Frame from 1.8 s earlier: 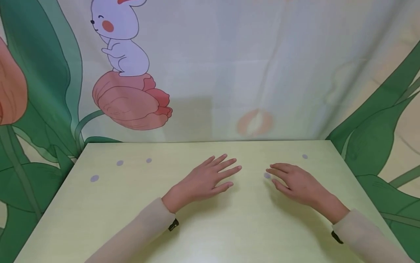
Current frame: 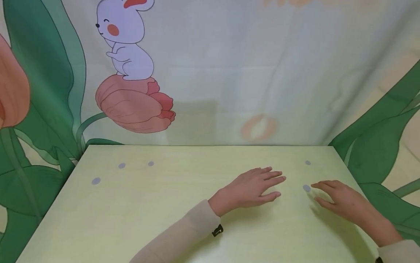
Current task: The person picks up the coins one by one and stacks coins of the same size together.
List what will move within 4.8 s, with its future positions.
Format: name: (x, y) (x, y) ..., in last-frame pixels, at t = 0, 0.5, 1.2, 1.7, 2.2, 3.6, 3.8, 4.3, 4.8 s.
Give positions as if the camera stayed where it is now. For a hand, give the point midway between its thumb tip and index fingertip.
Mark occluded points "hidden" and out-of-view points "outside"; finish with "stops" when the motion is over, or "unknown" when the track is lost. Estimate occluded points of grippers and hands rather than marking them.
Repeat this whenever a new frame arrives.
left hand: (269, 180) (275, 181) (283, 179) (285, 180) (287, 180) (289, 181) (289, 181) (289, 182) (286, 186)

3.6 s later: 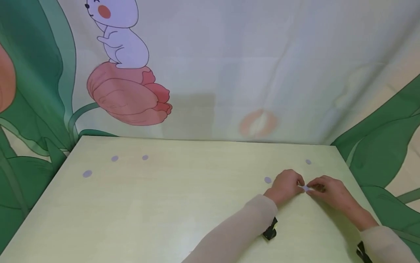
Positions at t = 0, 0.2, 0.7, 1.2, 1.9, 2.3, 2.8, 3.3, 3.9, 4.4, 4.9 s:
large silver coin: (306, 188) (306, 188) (305, 191) (303, 195) (302, 195) (301, 198) (300, 199) (299, 200) (296, 202) (294, 201) (291, 201)
left hand: (288, 181) (288, 181) (288, 182) (285, 186) (286, 186) (285, 190) (284, 192) (283, 191) (280, 192) (278, 193) (274, 193)
right hand: (292, 183) (292, 183) (291, 184) (289, 188) (288, 188) (288, 189) (287, 191) (286, 192) (283, 193) (282, 194) (279, 194)

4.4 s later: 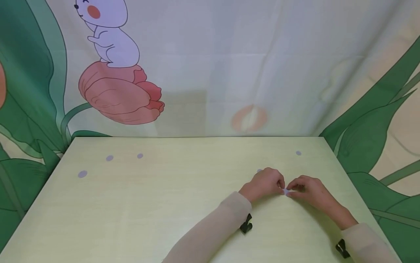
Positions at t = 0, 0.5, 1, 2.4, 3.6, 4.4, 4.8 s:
large silver coin: (285, 191) (282, 191) (281, 192) (256, 186) (243, 183) (235, 181) (228, 179)
left hand: (270, 184) (267, 184) (266, 185) (243, 180) (232, 178) (224, 176) (219, 173)
right hand: (274, 185) (271, 185) (270, 185) (247, 180) (236, 178) (228, 175) (222, 173)

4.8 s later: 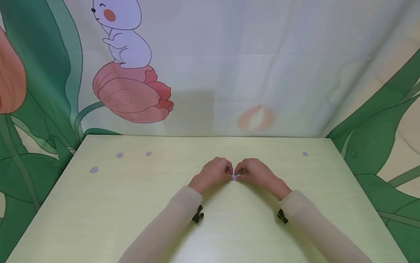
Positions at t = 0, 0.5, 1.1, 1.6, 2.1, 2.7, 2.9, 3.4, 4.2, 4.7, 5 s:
large silver coin: (234, 178) (229, 176) (222, 176) (218, 176) (218, 176) (216, 175) (214, 176) stops
left hand: (225, 172) (221, 170) (215, 170) (212, 171) (212, 170) (210, 170) (207, 170) stops
right hand: (228, 172) (223, 170) (219, 170) (215, 171) (215, 170) (213, 170) (211, 170) stops

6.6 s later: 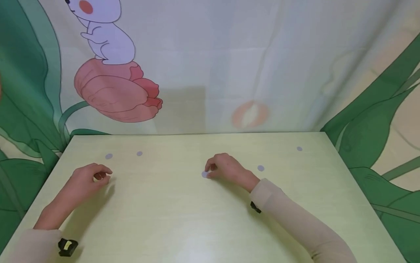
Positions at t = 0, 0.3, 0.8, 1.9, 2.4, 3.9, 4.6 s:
large silver coin: (82, 173) (82, 173) (82, 173) (82, 172) (81, 172) (84, 170) (95, 166)
left hand: (118, 172) (102, 175) (90, 168) (90, 168) (91, 168) (92, 167) (104, 163)

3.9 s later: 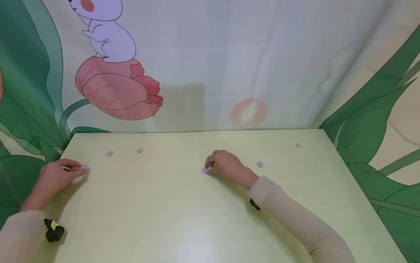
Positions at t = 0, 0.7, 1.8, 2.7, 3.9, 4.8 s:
large silver coin: (85, 167) (97, 163) (120, 158) (135, 156) (151, 155) (164, 154)
left hand: (93, 165) (105, 161) (126, 156) (139, 155) (153, 154) (164, 154)

